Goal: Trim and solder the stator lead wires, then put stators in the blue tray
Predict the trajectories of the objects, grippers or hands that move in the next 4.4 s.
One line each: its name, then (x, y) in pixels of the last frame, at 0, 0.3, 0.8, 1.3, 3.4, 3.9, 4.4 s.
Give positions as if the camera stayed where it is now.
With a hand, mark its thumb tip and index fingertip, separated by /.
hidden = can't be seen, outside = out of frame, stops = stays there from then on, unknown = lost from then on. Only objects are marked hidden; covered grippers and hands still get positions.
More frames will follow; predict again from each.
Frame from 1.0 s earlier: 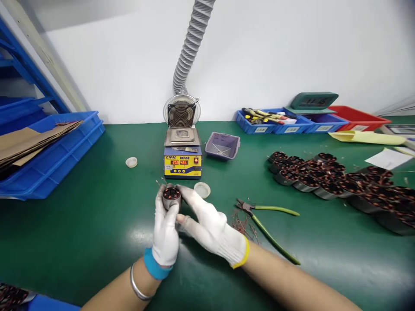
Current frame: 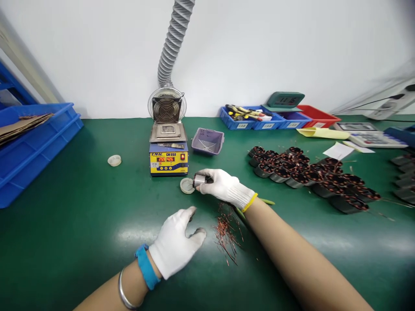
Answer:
copper-wound stator: (201, 181) (204, 176) (203, 161) (163, 112) hidden hidden hidden
right hand: (198, 188)/(197, 175) (206, 183)/(199, 167) (205, 166)/(197, 154) (170, 124)/(165, 116) unknown

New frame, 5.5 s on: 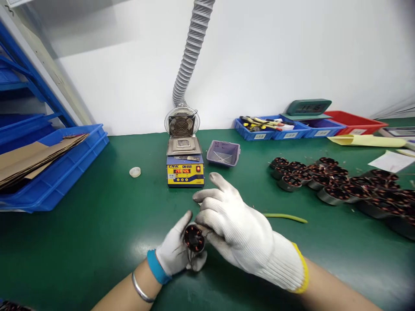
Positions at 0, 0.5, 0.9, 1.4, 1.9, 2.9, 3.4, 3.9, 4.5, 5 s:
copper-wound stator: (194, 238) (195, 233) (195, 236) (179, 218) (173, 213) (172, 213) (186, 239) (198, 244) (195, 235) (185, 223)
left hand: (190, 212)/(200, 232) (187, 210)/(200, 223) (183, 207)/(197, 223) (169, 203)/(186, 209) (166, 203)/(176, 201) (166, 205)/(176, 205) unknown
right hand: (205, 222)/(201, 226) (203, 219)/(200, 222) (203, 222)/(199, 227) (207, 203)/(205, 202) (187, 221)/(183, 222) (188, 214)/(185, 218) (191, 228)/(192, 237) (203, 229)/(200, 234) (204, 217)/(206, 222) (205, 208)/(203, 206)

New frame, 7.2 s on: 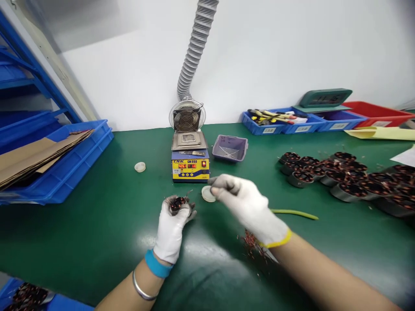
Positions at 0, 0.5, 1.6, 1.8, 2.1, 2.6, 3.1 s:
copper-wound stator: (179, 206) (196, 201) (221, 185) (221, 190) (224, 181) (223, 178) (186, 120)
left hand: (186, 202)/(178, 198) (187, 210)/(183, 194) (183, 197)/(181, 198) (185, 198)/(183, 198) (186, 198)/(184, 198) (189, 201)/(187, 200) (197, 207)/(195, 202)
right hand: (211, 189)/(212, 191) (196, 209)/(191, 188) (219, 188)/(215, 181) (217, 192)/(216, 185) (220, 186)/(218, 176) (222, 184)/(219, 169) (188, 131)/(185, 120)

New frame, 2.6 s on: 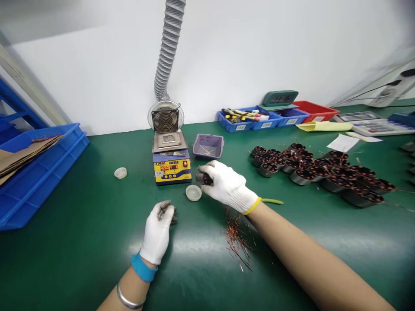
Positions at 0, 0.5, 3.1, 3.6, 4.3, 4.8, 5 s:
copper-wound stator: (204, 177) (165, 122) hidden hidden hidden hidden hidden
flat metal scraper: (175, 154) (175, 154) (175, 154) (179, 138) (184, 129) (179, 134) (176, 127)
left hand: (173, 204)/(171, 204) (182, 210)/(180, 204) unknown
right hand: (203, 183)/(200, 169) (168, 133)/(165, 123) (189, 163)/(188, 152) (189, 141)/(186, 140) (186, 127)/(190, 127) (184, 129)/(185, 129) (178, 124)/(182, 124)

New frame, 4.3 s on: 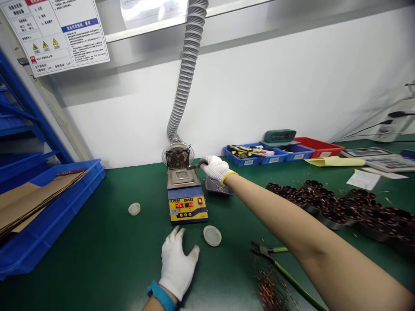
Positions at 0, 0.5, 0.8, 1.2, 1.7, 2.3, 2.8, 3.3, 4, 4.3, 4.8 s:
flat metal scraper: (195, 167) (191, 172) (188, 165) (184, 168) (186, 169) stops
right hand: (197, 165)/(200, 164) (195, 167)/(196, 167) (189, 163)/(193, 162) (183, 164)/(186, 161) (185, 164)/(188, 161) (198, 169)/(198, 170) (196, 171)/(197, 173) (193, 169)/(194, 170) stops

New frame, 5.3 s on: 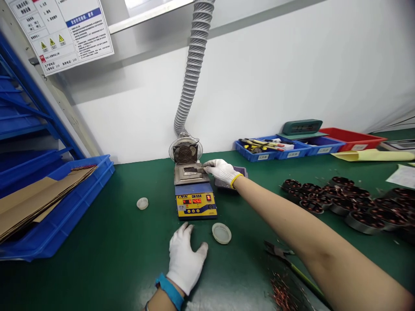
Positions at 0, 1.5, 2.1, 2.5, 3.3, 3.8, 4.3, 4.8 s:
flat metal scraper: (196, 168) (183, 171) (192, 167) (188, 166) (186, 169) (196, 164) stops
right hand: (203, 168)/(204, 168) (176, 159)/(181, 156) (184, 159)/(189, 157) (184, 155)/(190, 152) (182, 157)/(188, 154) (197, 155)/(203, 152) (192, 155)/(199, 154) (196, 155)/(203, 156)

